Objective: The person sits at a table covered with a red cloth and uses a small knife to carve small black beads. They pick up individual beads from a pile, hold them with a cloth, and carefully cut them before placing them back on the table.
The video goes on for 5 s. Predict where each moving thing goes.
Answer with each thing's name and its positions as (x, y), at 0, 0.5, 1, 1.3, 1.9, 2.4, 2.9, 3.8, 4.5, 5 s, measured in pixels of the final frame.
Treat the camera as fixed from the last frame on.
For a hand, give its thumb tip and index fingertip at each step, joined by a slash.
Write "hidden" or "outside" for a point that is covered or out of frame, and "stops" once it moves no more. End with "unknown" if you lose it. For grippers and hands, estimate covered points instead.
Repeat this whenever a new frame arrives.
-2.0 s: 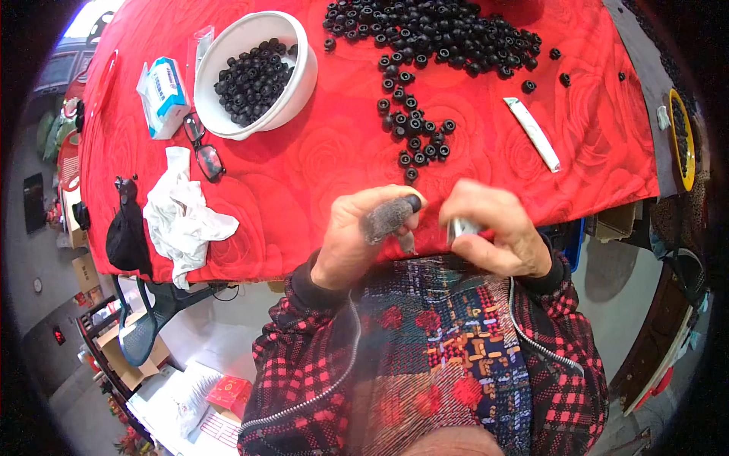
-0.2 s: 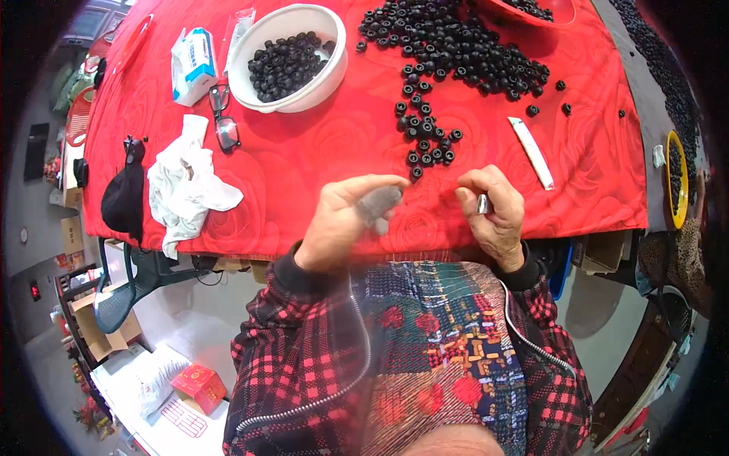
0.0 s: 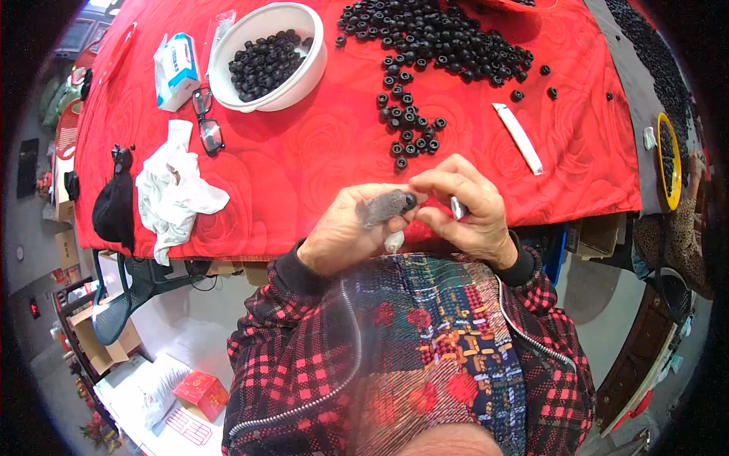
small knife with wrapped handle: (458, 207) (459, 233) (454, 256) (465, 221) (431, 204) (431, 208) (411, 258) (449, 228) (442, 256) (432, 190)
small black bead: (410, 201) (422, 221) (417, 220) (416, 218) (417, 218) (419, 222) (399, 193) (414, 221) (409, 199) (412, 209)
left hand: (402, 209)/(416, 193) (412, 226)/(423, 217) (416, 234)/(428, 222) (408, 226)/(422, 215) (402, 222)/(419, 208) (402, 222)/(421, 210) (396, 209)/(404, 194) (400, 238)/(411, 223) (396, 207)/(412, 193) (395, 209)/(416, 201)
right hand: (419, 215)/(418, 184) (422, 232)/(417, 208) (422, 233)/(422, 208) (447, 239)/(446, 199) (435, 215)/(433, 200) (433, 219)/(431, 204) (425, 251)/(426, 242) (411, 235)/(409, 210) (414, 232)/(422, 196) (438, 196)/(433, 187)

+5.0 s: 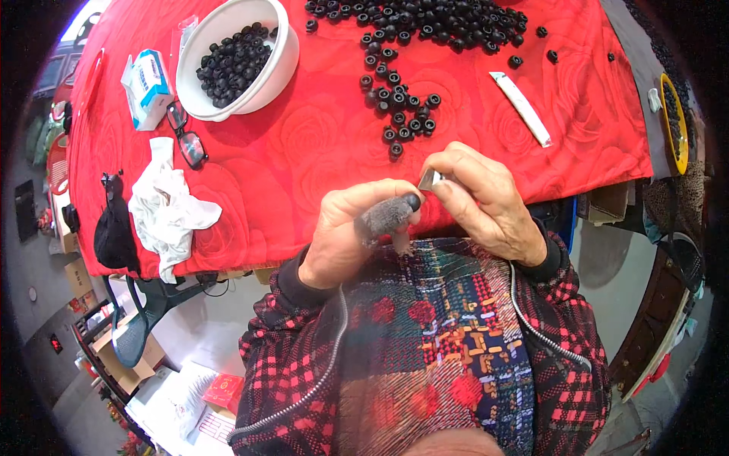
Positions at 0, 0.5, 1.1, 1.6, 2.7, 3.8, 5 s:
small knife with wrapped handle: (432, 179) (427, 184) (431, 183) (439, 215) (467, 178) (475, 241) (441, 192)
small black bead: (412, 202) (416, 202) (419, 200) (416, 187) hidden hidden hidden
small black bead: (396, 149) (396, 149) (396, 149) (396, 149) (399, 145) (429, 221) (416, 175)
left hand: (393, 205)/(416, 191) (392, 201)/(415, 187) (396, 199)/(419, 187) (399, 191)/(421, 184) (406, 154)/(399, 142) (418, 223)/(433, 223) outside
right hand: (439, 185)/(433, 175) (435, 193)/(427, 180) (436, 193)/(430, 183) (416, 204)/(416, 178) (446, 165)/(451, 154) (425, 242)/(422, 209) (411, 189)/(418, 169)

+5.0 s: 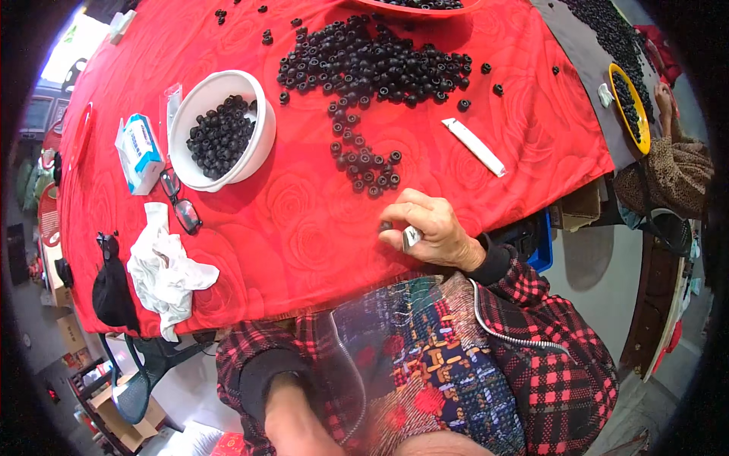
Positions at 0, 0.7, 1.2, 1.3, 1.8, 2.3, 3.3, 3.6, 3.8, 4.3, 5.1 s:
small knife with wrapped handle: (411, 237) (408, 235) (405, 236) (406, 233) (404, 233) (402, 231) (434, 222) (450, 238) (451, 243) (450, 256) (409, 211)
small black bead: (386, 226) (385, 225) (383, 226) (384, 222) (383, 224) (382, 221) (397, 220) (405, 231) (409, 227) (403, 227) (392, 228)
left hand: outside outside outside outside outside outside (275, 326)/(278, 277) (376, 233)/(397, 223) (392, 222)/(407, 224) (395, 240)/(407, 217) (380, 235)/(393, 216)
right hand: (384, 238)/(388, 220) (384, 237)/(388, 219) (381, 237)/(386, 220) (383, 236)/(387, 219) (382, 236)/(387, 219) (381, 233)/(386, 217) (397, 230)/(396, 212) (404, 240)/(402, 219) (408, 240)/(402, 213) (405, 238)/(403, 214) (416, 217)/(410, 205)

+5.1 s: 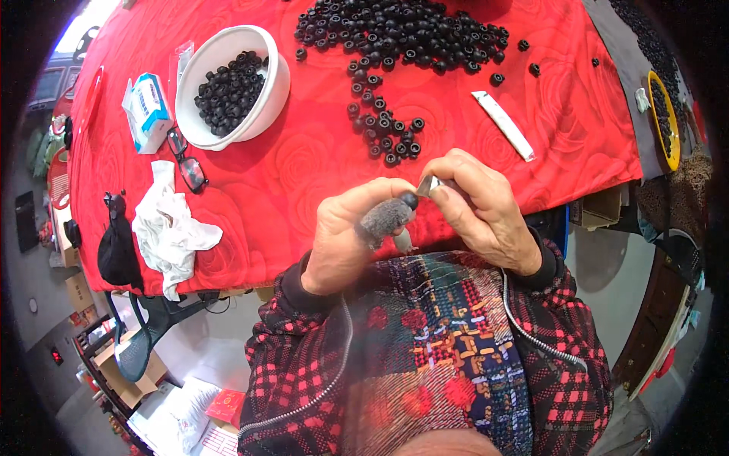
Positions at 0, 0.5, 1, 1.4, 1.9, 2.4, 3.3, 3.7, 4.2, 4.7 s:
small knife with wrapped handle: (429, 185) (430, 184) (429, 184) (426, 187) (447, 193) (455, 229) (452, 189) (449, 188) (450, 191) (444, 197)
small black bead: (409, 201) (414, 199) (418, 200) (418, 203) (408, 189) (410, 186) hidden hidden hidden hidden
small black bead: (391, 160) (391, 160) (391, 160) (391, 160) (391, 160) (391, 160) hidden hidden hidden (409, 189)
left hand: (394, 207)/(411, 188) (397, 205)/(413, 185) (398, 205)/(415, 188) (398, 200)/(417, 192) (402, 199)/(415, 194) (377, 186)/(398, 182) (398, 166)/(396, 148) (391, 166)/(385, 153) (384, 173)/(374, 167) (394, 189)/(412, 179)
right hand: (435, 193)/(431, 178) (435, 190)/(429, 179) (434, 191)/(432, 183) (431, 194)/(429, 187) (424, 207)/(419, 175) (416, 204)/(418, 191) (429, 180)/(434, 176) (429, 183)/(434, 174) (427, 185)/(433, 176) (408, 206)/(406, 180)

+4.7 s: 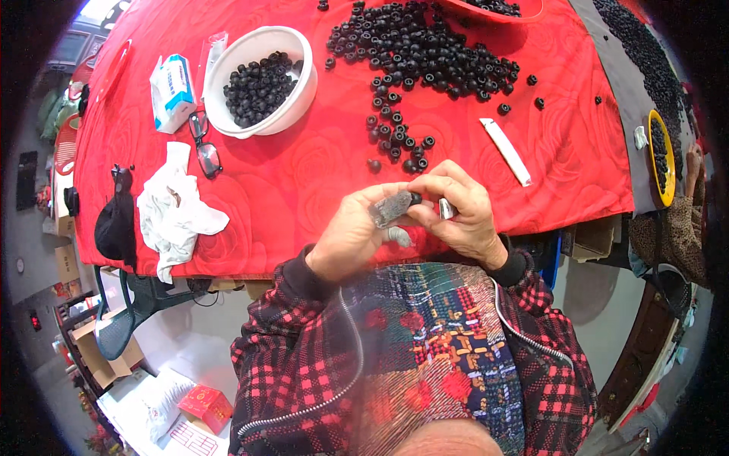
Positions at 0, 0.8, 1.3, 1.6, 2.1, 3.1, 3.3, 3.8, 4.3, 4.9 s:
small knife with wrapped handle: (445, 209) (469, 257) (438, 204) (433, 203) (433, 207) (425, 195) (423, 200) (424, 200) (424, 196) (453, 202)
small black bead: (415, 198) (422, 222) (417, 217) (419, 219) (421, 222) (414, 212) (413, 216) (414, 213) (413, 210) (404, 200)
left hand: (400, 197)/(417, 191) (413, 223)/(430, 217) (405, 224)/(421, 206) (405, 222)/(420, 207) (404, 221)/(421, 212) (398, 211)/(417, 204) (401, 216)/(417, 205) (398, 210)/(417, 203) (397, 205)/(417, 203) (398, 214)/(403, 191)
right hand: (412, 215)/(413, 189) (421, 235)/(427, 213) (440, 214)/(437, 201) (435, 212)/(434, 203) (436, 217)/(434, 207) (430, 203)/(423, 191) (429, 209)/(424, 201) (428, 208)/(424, 199) (428, 204)/(425, 197) (424, 218)/(422, 201)

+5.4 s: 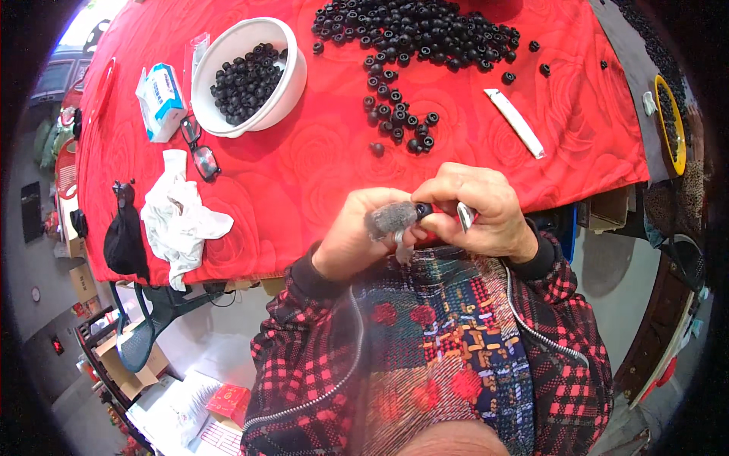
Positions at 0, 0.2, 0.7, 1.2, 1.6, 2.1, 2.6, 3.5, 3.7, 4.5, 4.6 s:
small knife with wrapped handle: (465, 215) (468, 231) (473, 239) (476, 207) (482, 204) (460, 204) (470, 217) (438, 179) (435, 182) stops
small black bead: (377, 149) (377, 149) (377, 149) (377, 149) (379, 150) (411, 194) (422, 210) (420, 198) stops
left hand: (410, 225)/(419, 207) (415, 232)/(428, 213) (415, 210)/(433, 196) (193, 100)/(184, 82) (379, 155)/(372, 139) (404, 190)/(414, 188) (418, 221)/(429, 215) (404, 201)/(424, 190) stops
right hand: (426, 220)/(420, 198) (427, 230)/(418, 202) (428, 209)/(430, 190) (442, 177)/(453, 175) (451, 176)/(462, 173) (419, 209)/(411, 178) (422, 223)/(415, 195) (445, 185)/(434, 178) (442, 187)/(435, 180) stops

